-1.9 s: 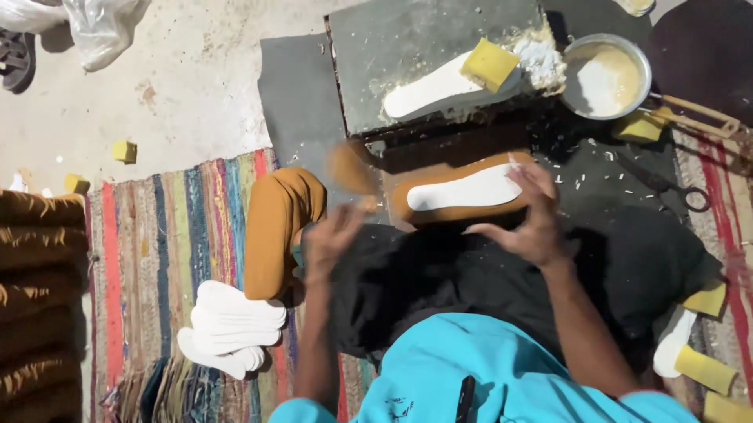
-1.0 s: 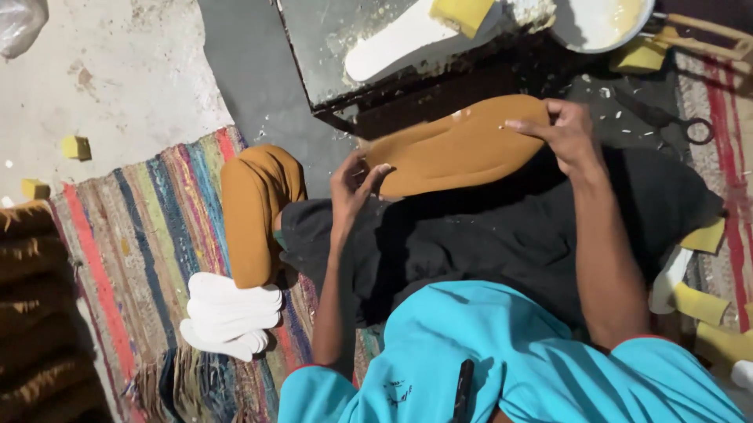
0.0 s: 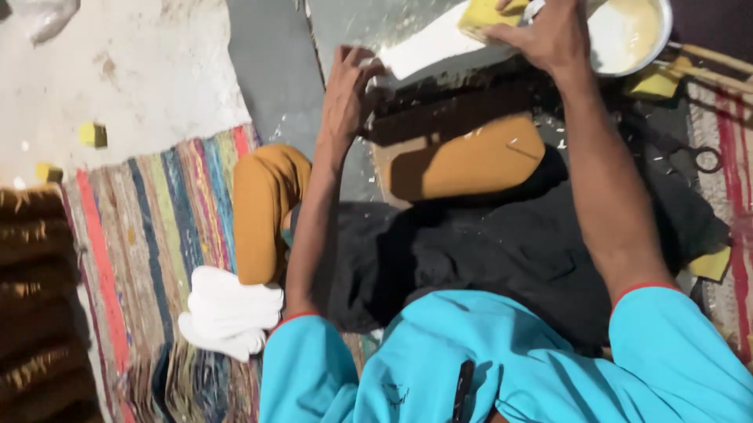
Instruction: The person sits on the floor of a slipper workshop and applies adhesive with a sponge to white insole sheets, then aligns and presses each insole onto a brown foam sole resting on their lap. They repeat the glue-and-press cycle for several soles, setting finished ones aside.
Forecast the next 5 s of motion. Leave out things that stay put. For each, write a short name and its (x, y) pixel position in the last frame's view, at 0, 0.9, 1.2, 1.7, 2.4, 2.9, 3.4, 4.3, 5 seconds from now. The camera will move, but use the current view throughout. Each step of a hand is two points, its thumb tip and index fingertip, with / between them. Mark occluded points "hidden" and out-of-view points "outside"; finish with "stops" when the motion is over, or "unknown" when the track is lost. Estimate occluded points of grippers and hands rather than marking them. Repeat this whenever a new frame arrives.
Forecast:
yellow glue sponge: (489, 16) (514, 13) outside (503, 6) (452, 46) outside (491, 37) stops
white insole sheet: (438, 41) (438, 41) (438, 41) (440, 61) (474, 15) (424, 32) (418, 156) (460, 173) (460, 171)
left hand: (383, 101)/(385, 75) (383, 95)/(390, 79) (382, 104)/(393, 85) (395, 64)/(396, 62) (380, 89)/(393, 64) (336, 56)/(328, 33) (338, 186)/(330, 176) (396, 187)/(381, 165) (407, 187)/(388, 169)
right hand: (507, 34)/(524, 10) (507, 40)/(518, 5) (537, 19)/outside (502, 34)/(508, 3) (455, 74)/(452, 42) (527, 23)/outside (488, 147)/(495, 127) (518, 155)/(531, 153) (486, 187)/(479, 165)

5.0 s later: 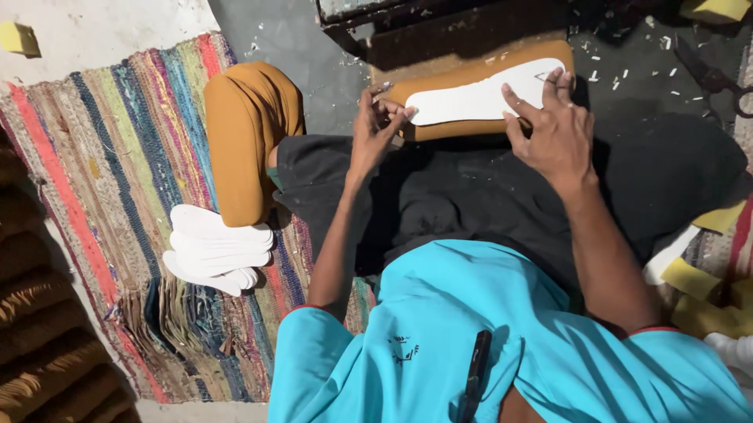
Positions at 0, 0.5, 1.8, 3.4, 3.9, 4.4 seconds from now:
brown foam sole: (234, 150) (234, 150) (491, 128) (485, 85) stops
left hand: (411, 110)/(388, 85) (408, 132)/(418, 84) (401, 158)/(413, 128) (387, 5)/outside outside outside
right hand: (508, 115)/(503, 86) (503, 115)/(512, 83) (524, 133)/(525, 114) outside outside outside

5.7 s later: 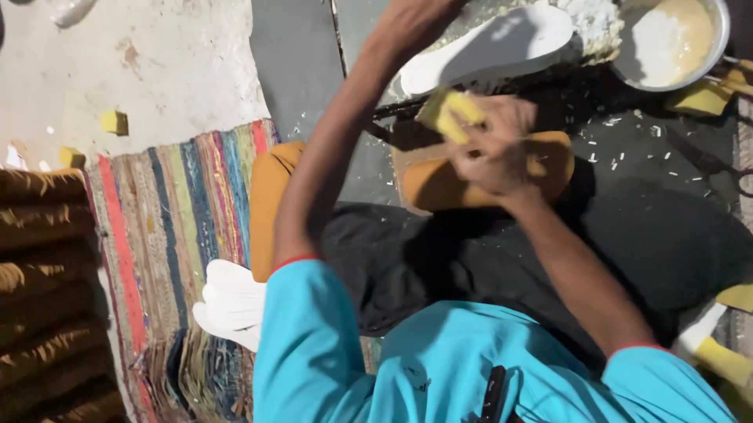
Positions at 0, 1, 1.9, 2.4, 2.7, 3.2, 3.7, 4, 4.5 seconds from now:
yellow glue sponge: (452, 115) (510, 75) (504, 73) stops
white insole sheet: (487, 52) (402, 120) (458, 174) (489, 186) (479, 185) (467, 192) (469, 193) (473, 187) (473, 187)
right hand: (455, 143)/(459, 122) (508, 100)/(520, 68) (544, 150)/(566, 128) (554, 164)/(579, 145) (538, 168)/(558, 149) (533, 187)/(529, 183) (523, 214)/(487, 172) (516, 218)/(482, 180) (665, 203)/(649, 204)

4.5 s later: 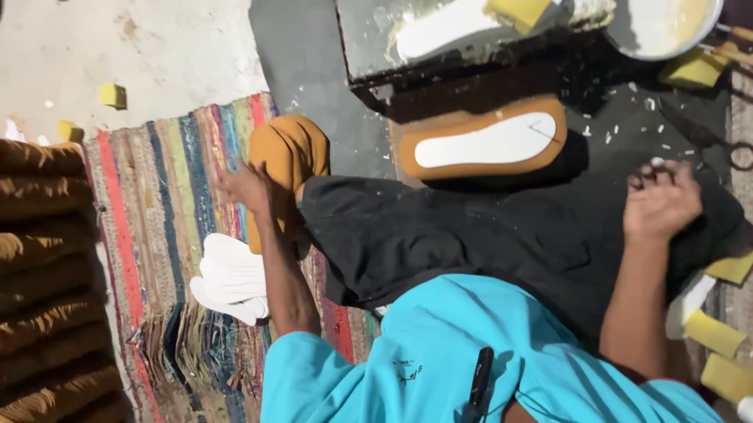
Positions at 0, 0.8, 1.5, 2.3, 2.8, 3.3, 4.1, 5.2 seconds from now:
yellow glue sponge: (516, 12) (516, 12) (516, 12) (642, 4) (694, 0) (511, 2) (539, 3) outside
brown foam sole: (271, 186) (474, 197) (502, 139) stops
white insole sheet: (456, 26) (456, 26) (456, 26) (456, 26) (456, 26) (456, 26) (456, 26) outside
left hand: (258, 158)/(241, 157) (404, 224)/(409, 192) (416, 151)/(412, 138) (418, 79)/(414, 58) (429, 67)/(442, 42) (432, 71)/(444, 49) outside (420, 30)/(424, 9)
right hand: (683, 168)/(666, 170) (518, 183)/(523, 172) (561, 129)/(564, 118) (556, 58)/(587, 46) (670, 31)/(698, 0) (505, 34)/(522, 4) (547, 21)/outside (625, 3)/outside

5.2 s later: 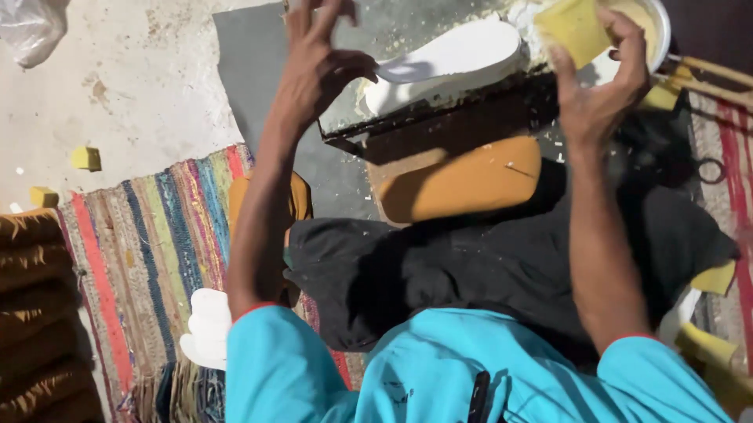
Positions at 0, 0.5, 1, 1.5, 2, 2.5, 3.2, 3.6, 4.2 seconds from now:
yellow glue sponge: (573, 31) (474, 80) stops
white insole sheet: (449, 54) (403, 173) (451, 220) (448, 223) (459, 179) stops
left hand: (369, 89)/(370, 71) (326, 190)/(317, 181) (374, 243)/(372, 232) (377, 236)/(373, 229) (388, 198)/(369, 176) (398, 190)/(383, 173) (401, 194)/(383, 176) (406, 205)/(408, 175) (394, 206)/(381, 169)
right hand: (554, 53)/(585, 22) (505, 136)/(494, 127) (506, 182)/(515, 157) (507, 199)/(509, 178) (513, 161)/(527, 138) (529, 170)/(520, 169) (508, 209)/(470, 169) (499, 211)/(475, 171) (562, 150)/(562, 151)

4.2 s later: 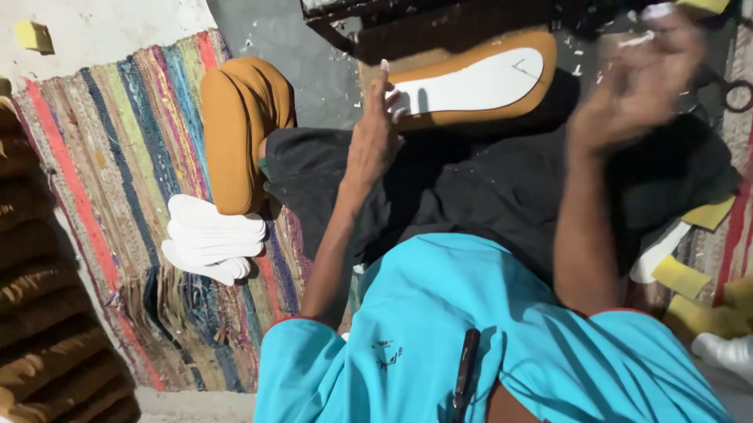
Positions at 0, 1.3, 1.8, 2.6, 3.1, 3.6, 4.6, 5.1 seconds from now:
brown foam sole: (227, 142) (359, 89) (514, 108) (495, 62) (485, 72) (528, 62) stops
left hand: (392, 116)/(378, 67) (343, 140)/(356, 128) (402, 138)/(397, 122) (383, 90)/(368, 71) (393, 98)/(381, 74) outside outside outside
right hand: (614, 43)/(613, 46) (534, 108)/(556, 79) (556, 73)/(574, 63) (542, 63)/(565, 50) (515, 79)/(535, 68) outside outside outside

